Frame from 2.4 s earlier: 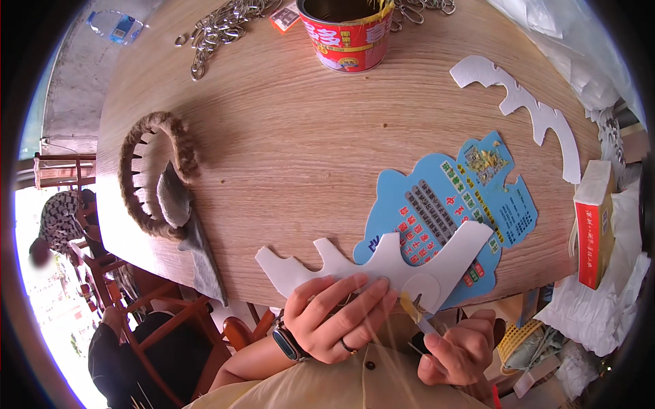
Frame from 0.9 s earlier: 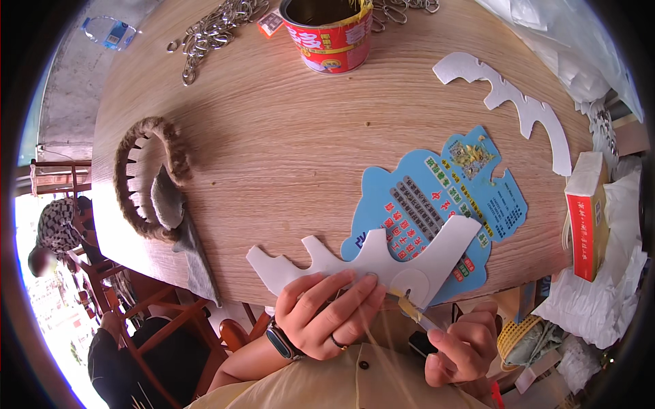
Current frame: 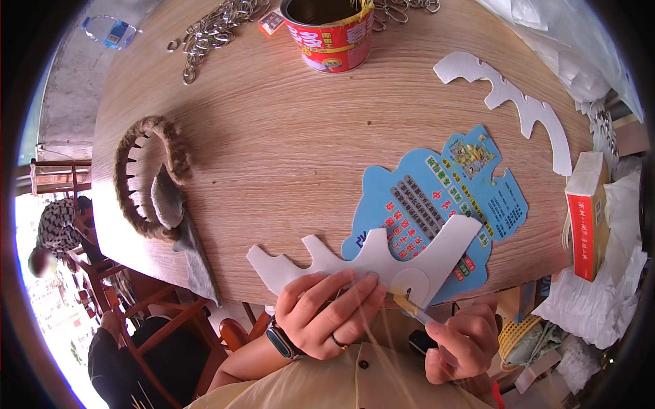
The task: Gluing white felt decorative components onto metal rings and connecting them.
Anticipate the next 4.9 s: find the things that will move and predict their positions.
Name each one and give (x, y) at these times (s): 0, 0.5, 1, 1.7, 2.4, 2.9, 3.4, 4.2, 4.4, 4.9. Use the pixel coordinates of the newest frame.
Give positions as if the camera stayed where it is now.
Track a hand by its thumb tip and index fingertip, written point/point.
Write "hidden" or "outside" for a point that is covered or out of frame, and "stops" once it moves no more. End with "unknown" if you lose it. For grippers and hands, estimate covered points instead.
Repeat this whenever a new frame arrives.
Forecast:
clear plastic glue spoon: (424, 318) (424, 306) (427, 307) (431, 313) (436, 318) (430, 319) (430, 319) (428, 317) (435, 314) (438, 317)
right hand: (426, 343)/(428, 323) (425, 336)/(428, 314) (435, 339)/(435, 316) (564, 331)/(537, 344) (442, 353)/(441, 326) (440, 351)/(438, 327) (443, 348)/(437, 325) (443, 345)/(436, 324) (447, 342)/(440, 321) (454, 346)/(445, 324)

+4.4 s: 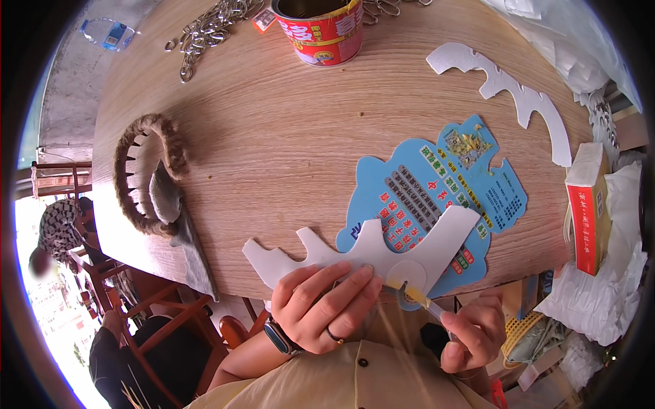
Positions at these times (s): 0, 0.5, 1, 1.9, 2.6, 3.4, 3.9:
right hand: (446, 338)/(439, 316) (453, 342)/(444, 319) (456, 340)/(446, 317) (457, 330)/(444, 320) (456, 323)/(456, 314) (462, 314)/(459, 317) (461, 317)/(460, 319)

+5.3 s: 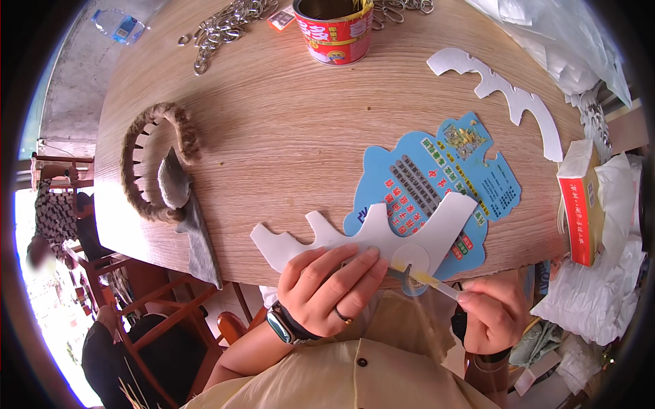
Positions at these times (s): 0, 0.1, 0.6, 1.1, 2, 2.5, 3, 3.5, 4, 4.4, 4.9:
white notched felt strip with rings: (372, 237) (371, 237) (372, 234) (370, 239) (381, 317) (385, 312) (362, 290) (292, 309) (288, 312) (315, 323) (376, 373)
clear plastic glue spoon: (447, 290) (441, 293) (542, 226) (526, 184) (485, 206) (486, 213) stops
oval metal ring: hidden hidden hidden hidden hidden hidden hidden hidden hidden outside (447, 381)
left hand: (370, 275)/(380, 260) (370, 275)/(380, 260) (375, 265)/(376, 261) (375, 256)/(339, 259) (342, 321)/(340, 312) (355, 309)/(353, 300) (336, 288)/(329, 287) (276, 307)/(267, 303) (268, 311)/(260, 309) (283, 324)/(272, 317) (361, 373)/(348, 360)
right hand: (465, 301)/(458, 303) (467, 300)/(460, 299) (553, 260)/(555, 229) (544, 207)/(543, 184) (503, 196)/(490, 189) (544, 222)/(550, 211) outside/(377, 2) (220, 61)/(224, 54) (226, 56)/(229, 38) (255, 9)/outside (461, 378)/(463, 360)

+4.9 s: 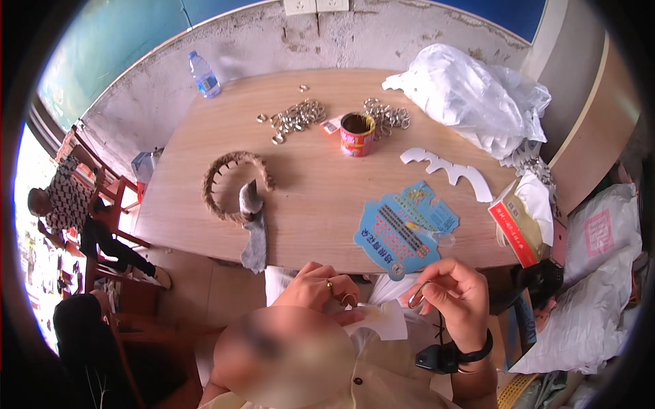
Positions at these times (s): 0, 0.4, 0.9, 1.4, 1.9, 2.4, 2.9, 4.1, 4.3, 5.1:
white notched felt strip with rings: (370, 317) (365, 338) (362, 323) (360, 319) (362, 311) (356, 275) (355, 263) (340, 284) stops
oval metal ring: (417, 297) (390, 323) (386, 319) (381, 313) (385, 302) (393, 274) (393, 277) (383, 292) (381, 293) (383, 287)
left hand: (360, 317)/(351, 303) (367, 333)/(360, 315) (372, 338)/(357, 315) (366, 330)/(351, 311) (366, 315)/(356, 298) (375, 294)/(366, 246) (376, 298)/(379, 296) (368, 303)/(366, 287) (367, 303)/(365, 287) (368, 309)/(360, 287)
right hand: (424, 286)/(422, 280) (389, 315)/(390, 311) (383, 310)/(388, 307) (392, 322)/(389, 305) (390, 305)/(395, 294) (401, 282)/(404, 277) (398, 282)/(402, 281) (389, 300)/(394, 287) (388, 299)/(402, 277) (385, 293)/(387, 282)

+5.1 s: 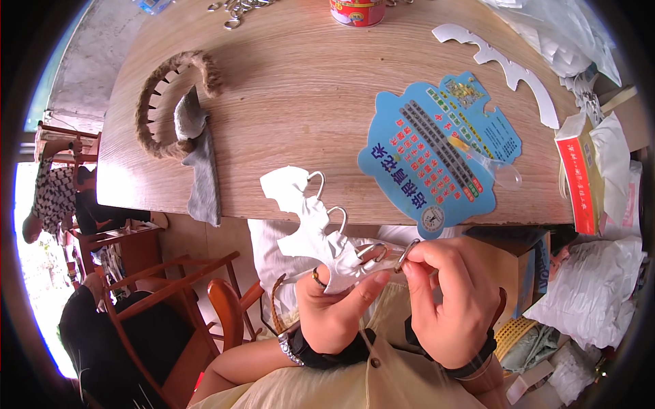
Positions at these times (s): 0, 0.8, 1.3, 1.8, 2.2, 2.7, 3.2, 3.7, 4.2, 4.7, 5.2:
white notched felt strip with rings: (332, 245) (340, 221) (334, 221) (325, 223) (326, 225) (326, 226) (327, 219) (317, 231) (325, 217) (325, 225) (296, 251)
oval metal ring: (407, 255) (421, 225) (418, 240) (408, 228) (415, 228) (411, 230) (417, 235) (420, 239) (415, 227) (422, 226) (428, 239)
left hand: (380, 285)/(368, 250) (408, 260)/(393, 219) (400, 258)/(383, 223) (392, 251)/(373, 220) (395, 258)/(375, 229) (395, 258)/(381, 228) (394, 257)/(374, 224) (399, 259)/(381, 243) (394, 256)/(378, 226) (396, 259)/(380, 227) (389, 269)/(375, 244)
right hand: (410, 265)/(416, 252) (431, 234)/(435, 224) (421, 260)/(427, 244) (410, 256)/(418, 230) (414, 247)/(425, 228) (409, 243)/(421, 231) (413, 251)/(424, 243) (402, 268)/(422, 257) (409, 259)/(426, 242) (401, 264)/(420, 248) (400, 266)/(420, 251)

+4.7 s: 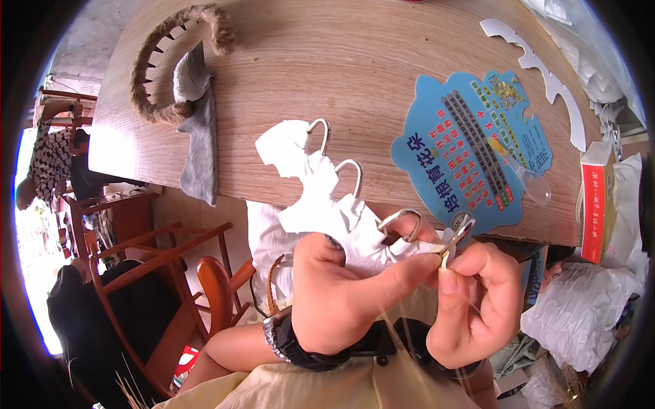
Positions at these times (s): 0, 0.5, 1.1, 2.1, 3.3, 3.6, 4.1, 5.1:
white notched felt strip with rings: (346, 219) (308, 247) (313, 258) (311, 246) (318, 223) (313, 225) (390, 196) (333, 174)
oval metal ring: (457, 235) (461, 251) (465, 248) (467, 261) (453, 264) (449, 273) (464, 207) (447, 247)
left hand: (424, 268)/(411, 230) (415, 279)/(404, 249) (429, 302)/(417, 246) (432, 292)/(421, 261) (428, 288)/(406, 252) (412, 284)/(408, 237) (401, 280)/(387, 265) (424, 254)/(456, 208)
right hand: (426, 273)/(451, 259) (424, 275)/(452, 263) (431, 273)/(447, 255) (468, 301)/(448, 274) (506, 297)/(482, 269) (428, 288)/(452, 251) (471, 230)/(485, 209) (460, 254)/(468, 232)

